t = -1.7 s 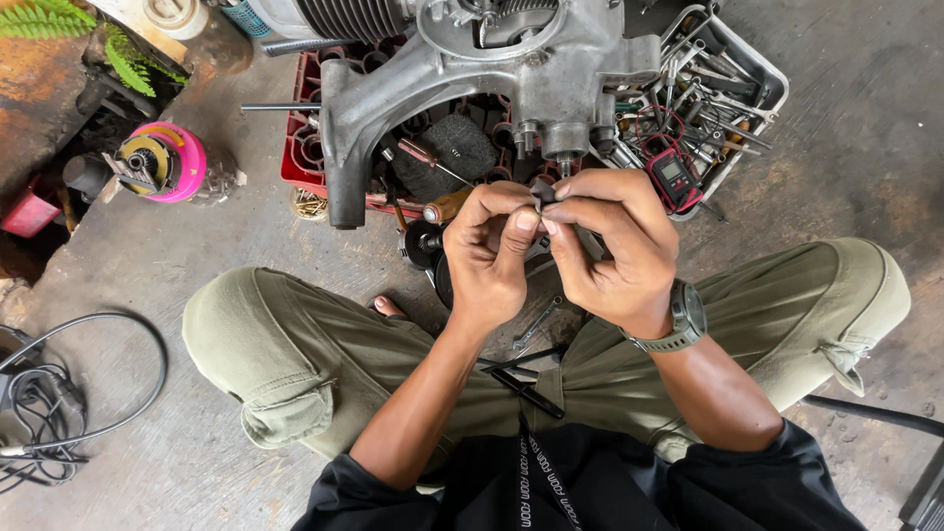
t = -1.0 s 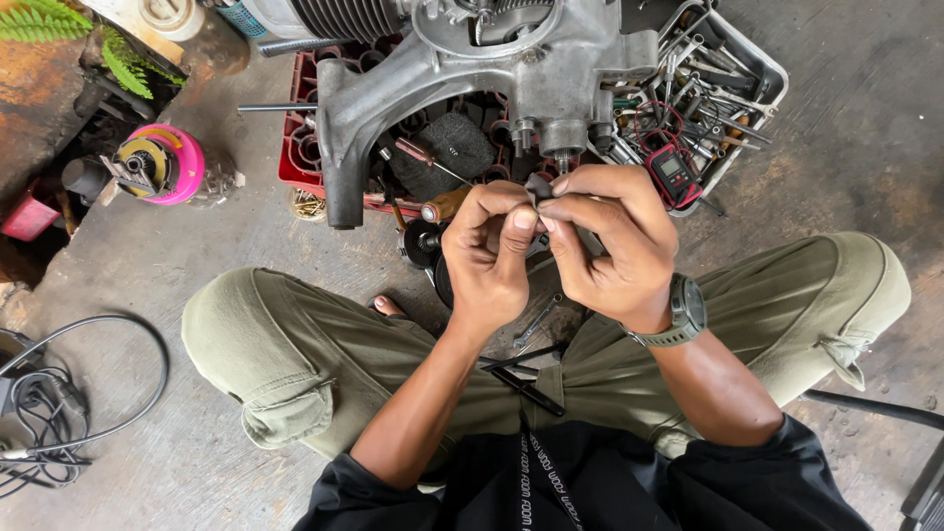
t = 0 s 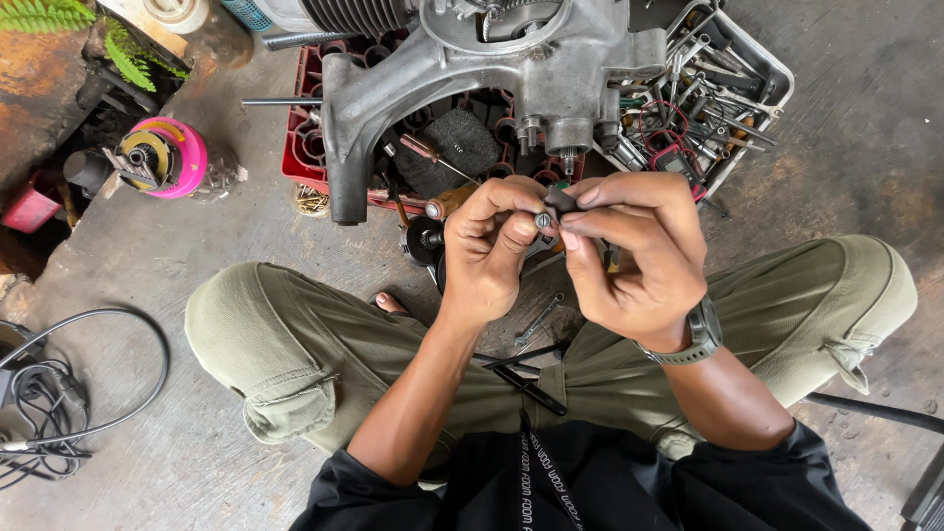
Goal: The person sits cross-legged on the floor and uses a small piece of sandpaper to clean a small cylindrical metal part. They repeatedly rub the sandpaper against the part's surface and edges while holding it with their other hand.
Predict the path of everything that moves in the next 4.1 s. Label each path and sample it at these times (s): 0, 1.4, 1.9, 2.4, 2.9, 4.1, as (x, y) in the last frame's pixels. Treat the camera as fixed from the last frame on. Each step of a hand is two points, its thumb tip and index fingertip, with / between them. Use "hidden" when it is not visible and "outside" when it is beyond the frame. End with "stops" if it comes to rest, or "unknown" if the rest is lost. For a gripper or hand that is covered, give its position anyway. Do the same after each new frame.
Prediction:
small cylindrical metal part: (544, 221) (546, 198) (547, 195) (541, 188) (549, 190) (549, 191)
small gray piece of sandpaper: (559, 199) (538, 183) (537, 176) (534, 168) (540, 171) (556, 187)
left hand: (533, 216)/(543, 215) (540, 203)/(533, 197) (541, 199)/(535, 198) (534, 195)/(525, 193) (541, 191)/(532, 194) (542, 194)/(538, 189)
right hand: (575, 214)/(573, 218) (566, 207)/(560, 188) (574, 201)/(558, 180) (570, 197)/(552, 182) (572, 189)/(558, 182) (563, 196)/(568, 197)

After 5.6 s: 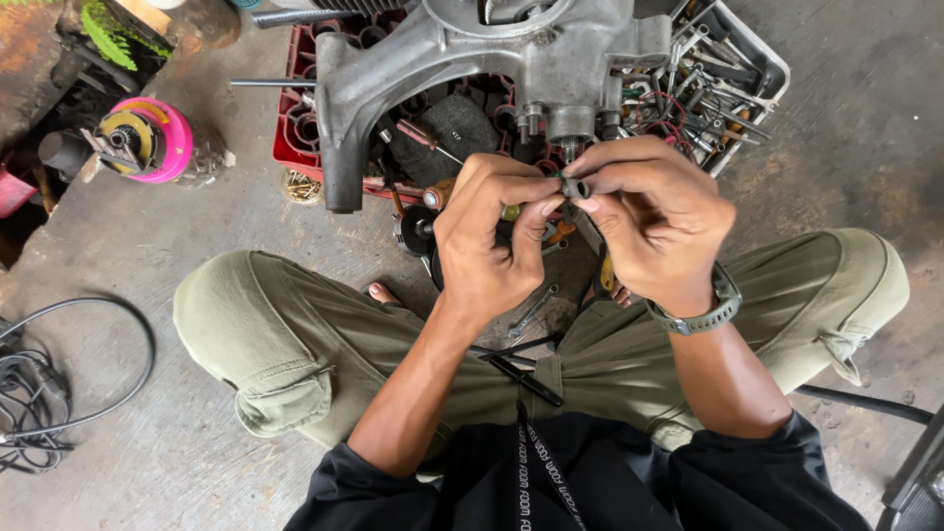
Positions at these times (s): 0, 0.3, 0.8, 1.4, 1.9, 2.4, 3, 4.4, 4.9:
small gray piece of sandpaper: (575, 187) (571, 190) (575, 191) (573, 195) (575, 199) (574, 197) (579, 163) (581, 182) (565, 179)
right hand: (584, 181)/(585, 186) (571, 188)/(581, 193) (579, 186)/(584, 190) (581, 190)/(585, 195) (580, 191)/(582, 194) (577, 190)/(578, 192) (607, 166)/(598, 166) (586, 195)/(604, 177) (565, 198)/(574, 177)

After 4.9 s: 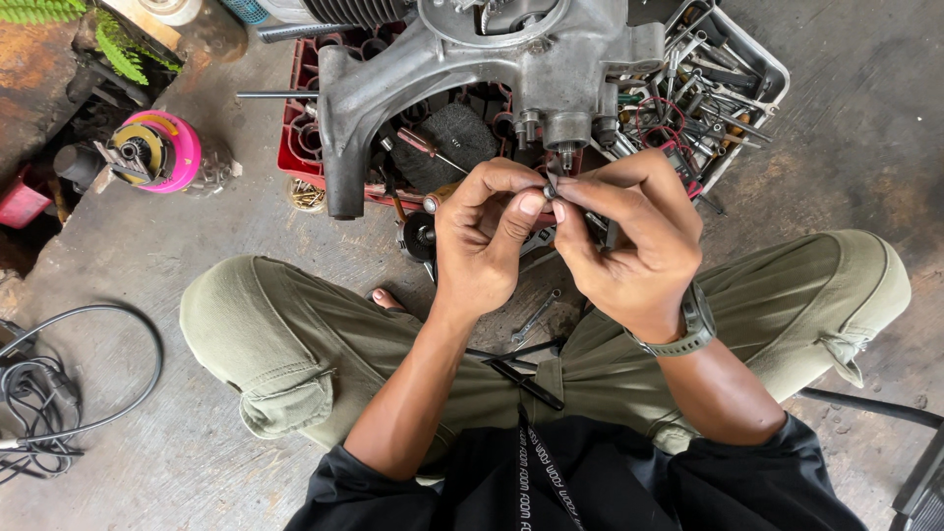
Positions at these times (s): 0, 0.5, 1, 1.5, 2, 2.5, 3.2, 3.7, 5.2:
small cylindrical metal part: (549, 192) (542, 188) (545, 189) (546, 194) (525, 209) (546, 210) stops
small gray piece of sandpaper: (558, 181) (551, 167) (551, 168) (554, 172) (587, 186) (573, 194) (580, 198) (565, 208) (565, 209)
left hand: (536, 197)/(540, 192) (536, 196)/(532, 206) (540, 195)/(543, 198) (539, 194)/(540, 195) (512, 208)/(529, 206) (533, 209)/(541, 202) (539, 205)/(546, 198) (542, 197)/(545, 194) (550, 197)/(555, 197)
right hand: (558, 200)/(566, 179) (561, 200)/(559, 176) (567, 189)/(553, 178) (572, 192)/(552, 186) (593, 209)/(600, 192) (579, 208)/(601, 154) (571, 205)/(585, 172) (559, 206)/(576, 191) (570, 196)/(580, 189)

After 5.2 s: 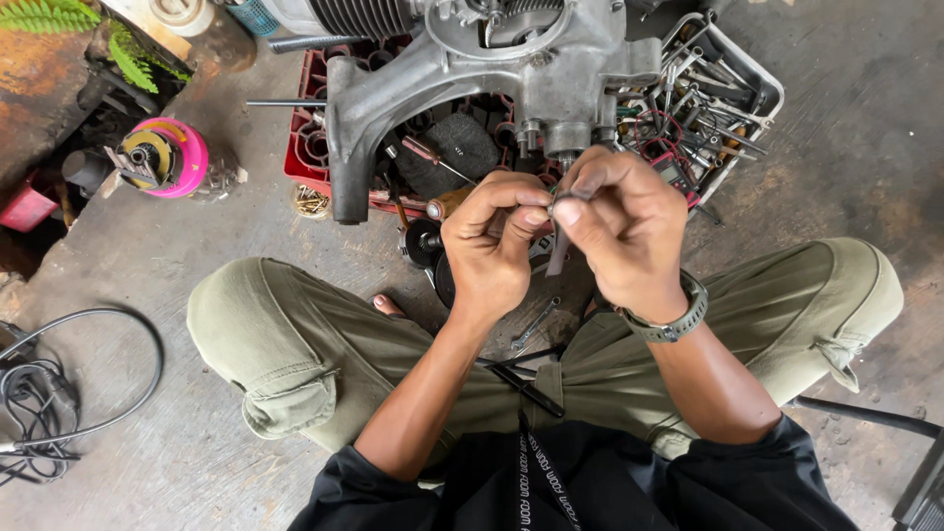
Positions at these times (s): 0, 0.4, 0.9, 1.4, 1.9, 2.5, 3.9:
small gray piece of sandpaper: (563, 214) (565, 216) (566, 215) (563, 220) (567, 218) (564, 216) (561, 185)

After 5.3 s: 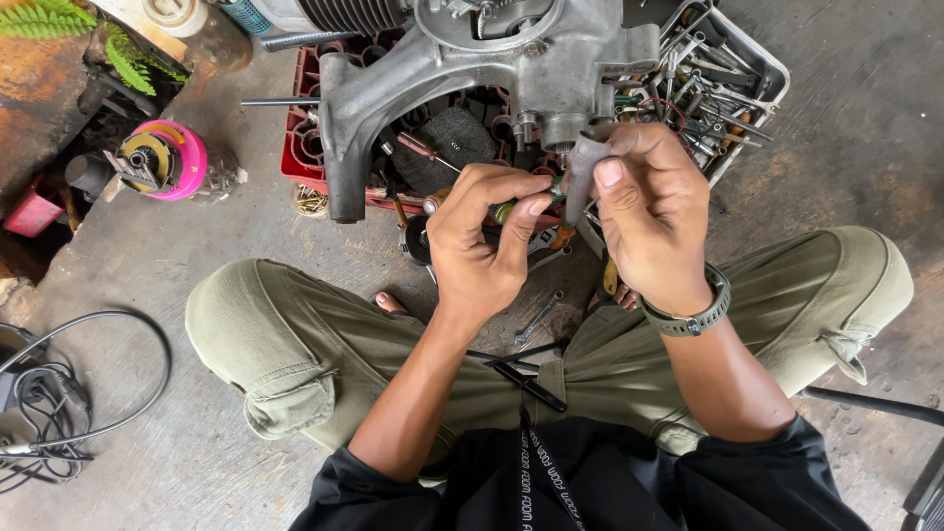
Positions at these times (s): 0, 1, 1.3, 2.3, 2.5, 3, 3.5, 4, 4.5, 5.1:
small cylindrical metal part: (555, 190) (560, 195) (562, 199) (558, 189) (561, 194) (558, 199) (561, 197) (562, 183) (561, 180) (605, 154)
small gray piece of sandpaper: (583, 168) (567, 177) (568, 185) (566, 182) (567, 183) (567, 191) (578, 177) (557, 167) (557, 167) (543, 169)
left hand: (544, 193)/(547, 177) (545, 192)/(550, 189) (547, 192)/(551, 190) (549, 188)/(547, 182) (549, 190)/(548, 188) (549, 192)/(545, 195) (553, 197)/(547, 194) (553, 192)/(557, 183) (551, 189)/(555, 152) (538, 180)/(535, 172)
right hand: (607, 162)/(606, 157) (574, 197)/(587, 171) (566, 207)/(580, 181) (578, 185)/(583, 172) (582, 182)/(588, 173) (580, 182)/(588, 182) (593, 173)/(598, 166) (567, 194)/(568, 169) (570, 186)/(572, 165) (605, 160)/(599, 142)

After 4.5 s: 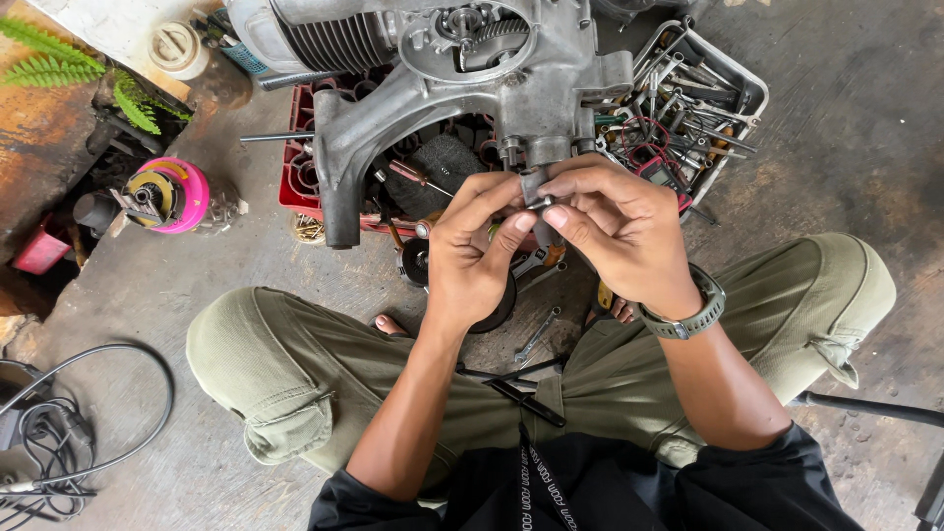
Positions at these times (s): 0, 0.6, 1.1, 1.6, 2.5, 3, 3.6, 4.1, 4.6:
small cylindrical metal part: (540, 204) (580, 178) (556, 205) (548, 208) (540, 209) (540, 213) (550, 201) (543, 201) (543, 206)
left hand: (532, 212)/(533, 178) (519, 204)/(517, 197) (522, 209)/(510, 196) (522, 210)/(527, 196) (520, 209)/(523, 189) (536, 223)/(532, 197) (521, 212)/(539, 186) (516, 219)/(531, 184) (535, 224)/(525, 172)
right hand: (549, 208)/(550, 189) (580, 184)/(573, 167) (566, 205)/(563, 195) (559, 205)/(554, 200) (548, 212)/(552, 198) (553, 210)/(552, 199) (563, 200)/(563, 192) (557, 202)/(556, 198) (552, 208)/(554, 205)

